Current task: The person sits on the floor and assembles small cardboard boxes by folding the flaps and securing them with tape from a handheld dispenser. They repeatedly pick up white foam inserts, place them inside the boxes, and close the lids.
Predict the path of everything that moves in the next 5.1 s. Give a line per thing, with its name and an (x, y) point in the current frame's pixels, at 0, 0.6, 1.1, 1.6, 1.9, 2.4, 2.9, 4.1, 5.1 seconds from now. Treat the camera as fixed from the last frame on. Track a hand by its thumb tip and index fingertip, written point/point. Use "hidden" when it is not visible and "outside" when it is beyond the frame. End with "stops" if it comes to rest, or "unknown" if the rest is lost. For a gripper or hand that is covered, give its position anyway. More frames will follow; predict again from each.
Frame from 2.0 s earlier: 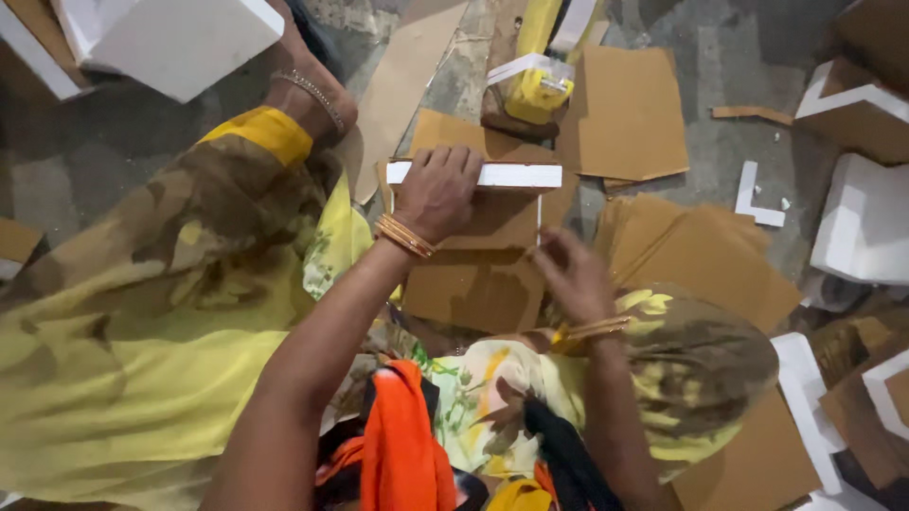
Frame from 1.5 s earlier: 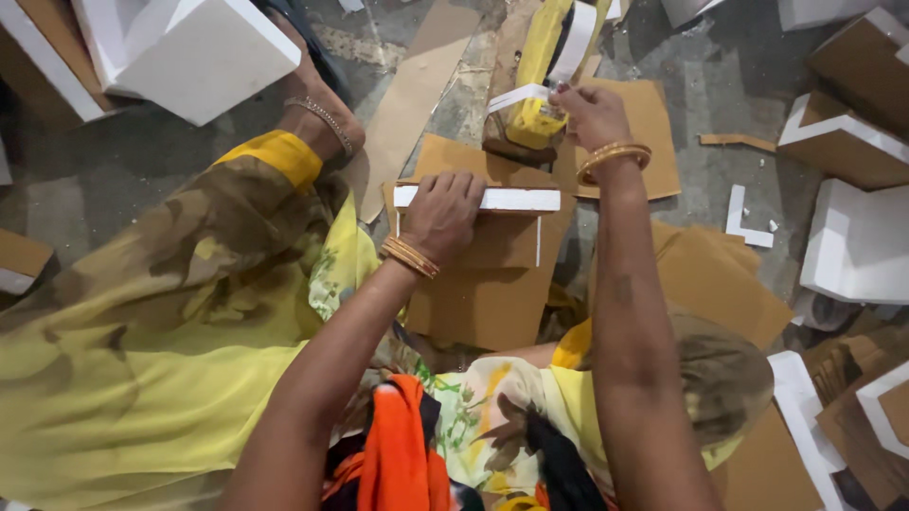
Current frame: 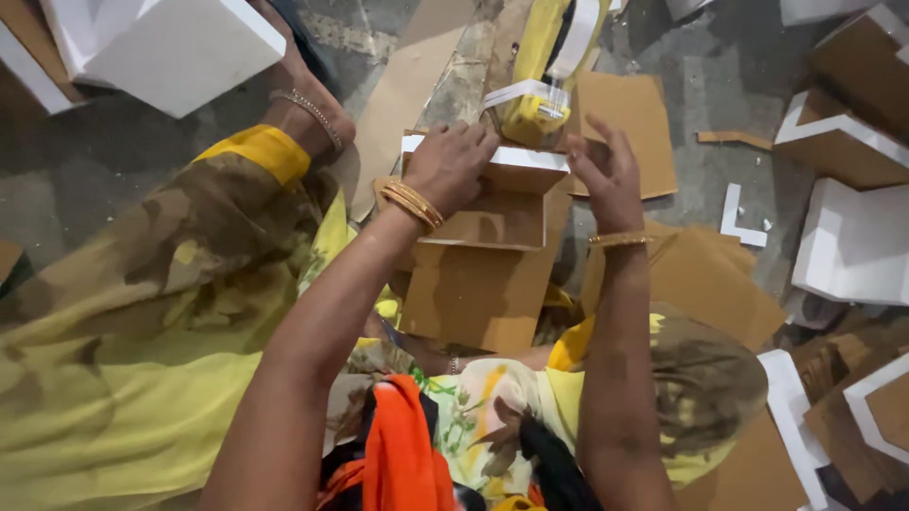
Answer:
cardboard-covered foam corner piece: (490, 192) (489, 204) (490, 218) (487, 236) (488, 218) (494, 212) (492, 206) (557, 216) (544, 227)
left hand: (482, 183)/(488, 145) (476, 181)/(492, 157) (485, 195)/(497, 174) (487, 212)/(500, 198) (478, 205)/(498, 187) (445, 190)/(454, 162) (422, 188)/(433, 156) (478, 190)/(493, 151) (496, 205)/(501, 168)
right hand: (571, 162)/(583, 121) (547, 136)/(570, 95) (539, 182)/(541, 145) (562, 194)/(569, 181) (537, 228)/(545, 205) (559, 227)/(559, 209) (567, 219)/(568, 204) (503, 206)/(505, 195) (561, 174)/(582, 146)

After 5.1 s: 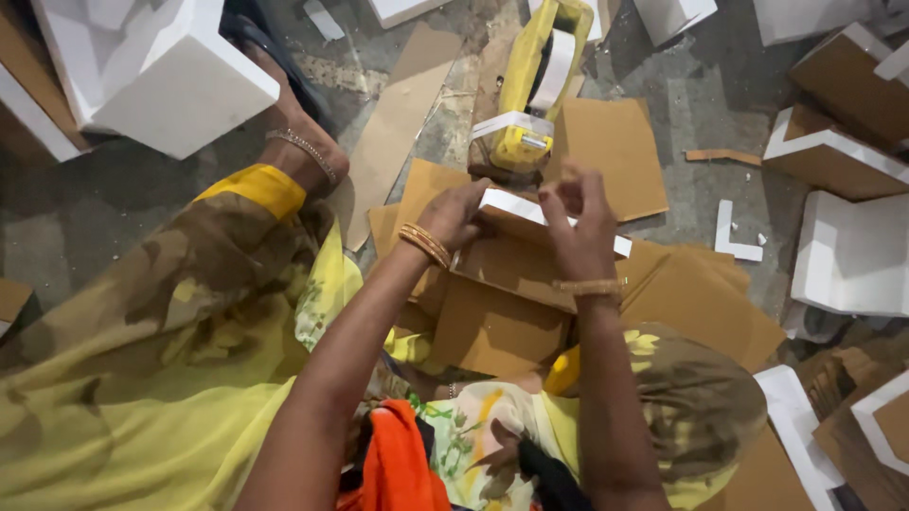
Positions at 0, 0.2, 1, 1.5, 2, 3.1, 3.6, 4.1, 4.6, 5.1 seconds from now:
cardboard-covered foam corner piece: (537, 248) (531, 245) (524, 276) (524, 277) (526, 272) hidden hidden hidden hidden hidden
white L-shaped foam piece: (182, 82) (182, 82) (182, 82) (182, 82) (182, 82) (182, 82) (162, 81) (316, 169) (459, 250) (489, 330)
brown cardboard sheet: (500, 326) (500, 326) (500, 326) (500, 326) (500, 326) (500, 326) (500, 326) (483, 249) (465, 187) (465, 187)
left hand: (489, 229)/(491, 193) (486, 223)/(494, 175) (469, 257)/(471, 230) (491, 271)/(495, 226) (469, 251)/(484, 218) (327, 125)/(312, 72) (242, 48)/(231, 46) unknown
right hand: (548, 197)/(566, 170) (519, 158)/(541, 115) (499, 209)/(500, 185) (504, 220)/(491, 205) (500, 188)/(502, 165) (56, 436)/outside (531, 280)/(557, 235) (537, 236)/(552, 234) (536, 249)/(540, 235) (553, 212)/(558, 192)

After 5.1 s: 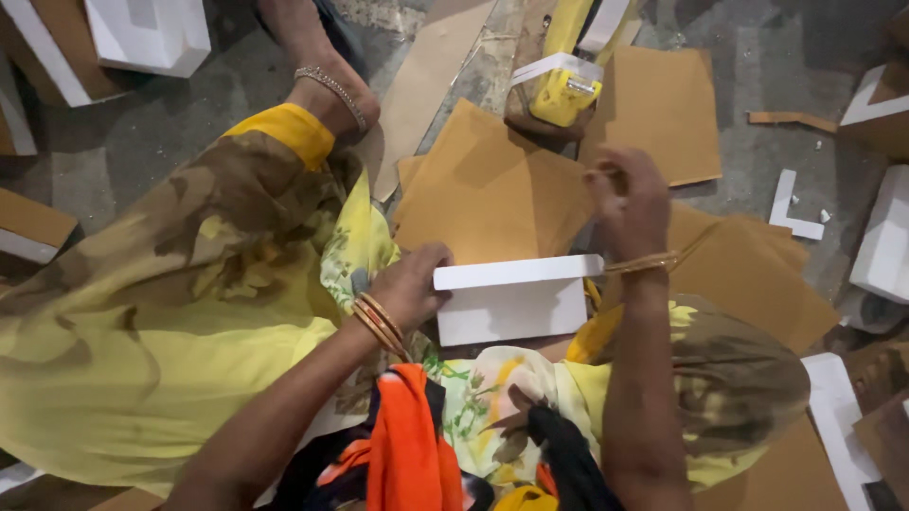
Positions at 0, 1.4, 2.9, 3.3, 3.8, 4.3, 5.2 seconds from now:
white L-shaped foam piece: (514, 295) (530, 293) (478, 267) (495, 258) (509, 237) (502, 196) (500, 185)
brown cardboard sheet: (490, 206) (491, 203) (489, 188) (482, 188) (512, 188) (518, 153) (513, 149)
left hand: (449, 296)/(445, 261) (480, 306)/(489, 288) (455, 254)/(456, 224) (468, 252)/(467, 222) (482, 227)/(486, 182) (478, 182)/(493, 144) (497, 181)/(493, 147)
right hand: (592, 176)/(599, 154) (523, 214)/(534, 193) (539, 205)/(527, 183) (539, 191)/(546, 145) (554, 212)/(559, 180) (536, 194)/(582, 130) (528, 182)/(561, 137)

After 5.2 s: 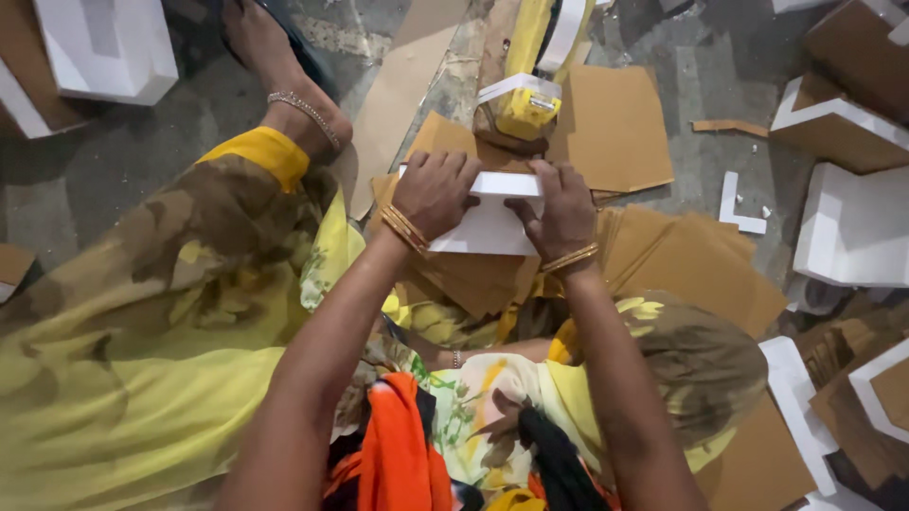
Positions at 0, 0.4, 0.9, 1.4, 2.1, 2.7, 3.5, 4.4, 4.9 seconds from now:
white L-shaped foam piece: (483, 210) (489, 205) (493, 204) (497, 205) (501, 198) (499, 200) (496, 202) (476, 219) (500, 198)
brown cardboard sheet: (618, 128) (618, 128) (618, 128) (647, 93) (626, 97) (635, 83) (619, 103) (534, 227) (493, 235)
left hand: (477, 202)/(472, 171) (480, 200)/(476, 162) (491, 195)/(478, 171) (493, 198)/(484, 168) (494, 183)/(488, 162) (492, 184)/(486, 160) (491, 192)/(483, 166) (490, 196)/(493, 176) (511, 209)/(493, 178)
right hand: (507, 203)/(536, 159) (513, 198)/(542, 172) (611, 154)/(618, 127) (656, 116)/(671, 114) (637, 129)/(675, 88) (633, 127)/(689, 90) (617, 160)/(611, 138) (529, 272)/(520, 244) (491, 261)/(483, 230)

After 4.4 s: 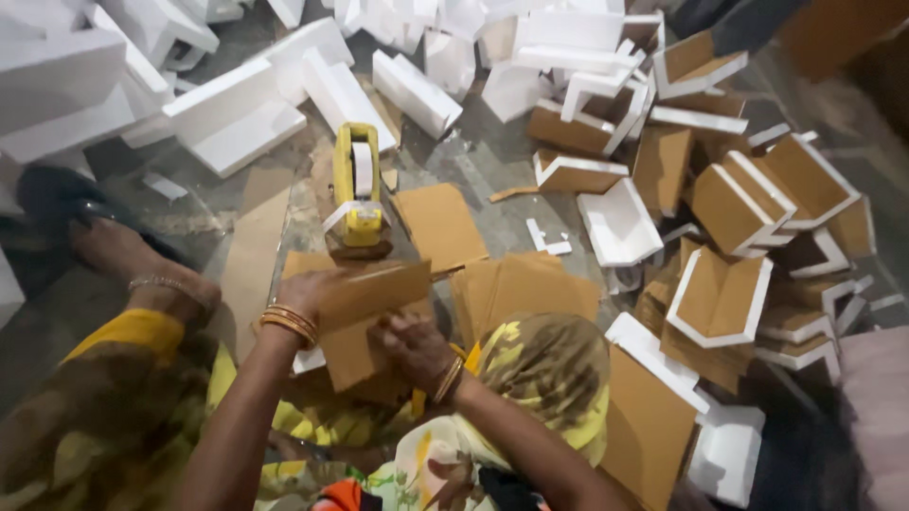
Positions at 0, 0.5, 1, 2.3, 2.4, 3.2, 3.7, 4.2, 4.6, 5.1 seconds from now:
white L-shaped foam piece: (334, 329) (348, 303) (341, 306) (328, 301) (328, 305) (314, 304) (309, 296) stops
brown cardboard sheet: (372, 312) (350, 336) (351, 329) (330, 330) (331, 333) (325, 328) (318, 319) (323, 325) (318, 316) (322, 316)
left hand: (338, 305)/(336, 288) (357, 308)/(333, 290) (330, 308)/(325, 292) (301, 314)/(252, 289) (303, 311)/(253, 293) (301, 295)/(300, 270) (303, 293)/(301, 278) (307, 290)/(307, 277) (305, 283)/(305, 268) (302, 282)/(303, 269)
right hand: (392, 353)/(372, 332) (362, 360)/(346, 337) (409, 308)/(418, 274) (358, 308)/(377, 279) (356, 308)/(379, 278) (374, 301)/(368, 271) (351, 213)/(352, 219) (350, 216)/(351, 215) (363, 302)/(361, 301) (373, 287)/(380, 280)

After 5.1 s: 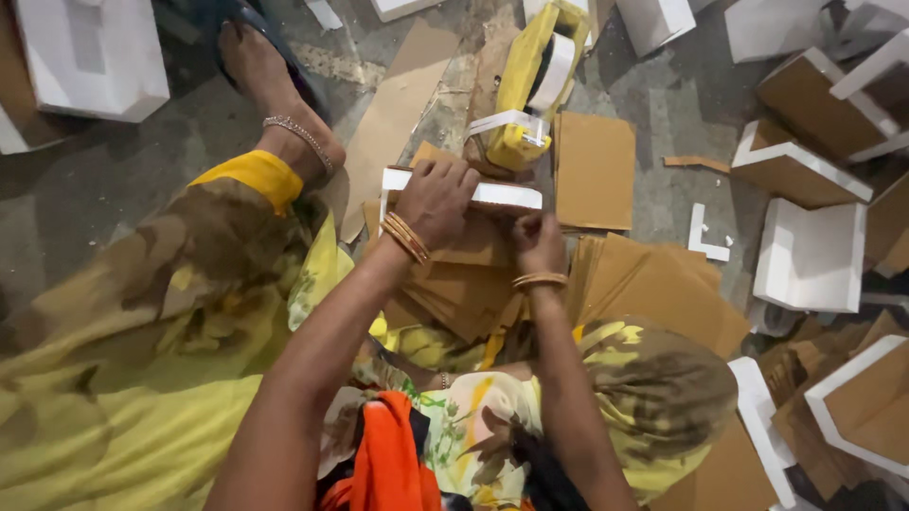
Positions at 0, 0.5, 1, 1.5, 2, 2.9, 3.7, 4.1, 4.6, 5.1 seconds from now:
white L-shaped foam piece: (466, 209) (469, 210) (471, 232) (473, 231) (505, 227) (523, 234) (548, 229) (546, 219) (540, 232) (534, 224)
brown cardboard sheet: (466, 237) (472, 242) (471, 264) (477, 266) (490, 251) (516, 262) (522, 259) (551, 249) (543, 265) (519, 253)
left hand: (465, 198)/(472, 185) (466, 200)/(473, 186) (479, 217)/(488, 203) (475, 215)/(488, 202) (448, 200)/(461, 178) (479, 218)/(493, 201) (483, 199)/(493, 185) (483, 197)/(498, 174) (501, 219)/(495, 193) (472, 209)/(491, 172)
right hand: (521, 224)/(530, 220) (532, 172)/(547, 134) (528, 217)/(527, 169) (550, 221)/(551, 202) (557, 247)/(559, 226) (535, 145)/(532, 145) (515, 206)/(513, 202) (496, 219)/(494, 213) (486, 238)/(486, 231) (530, 158)/(555, 119)

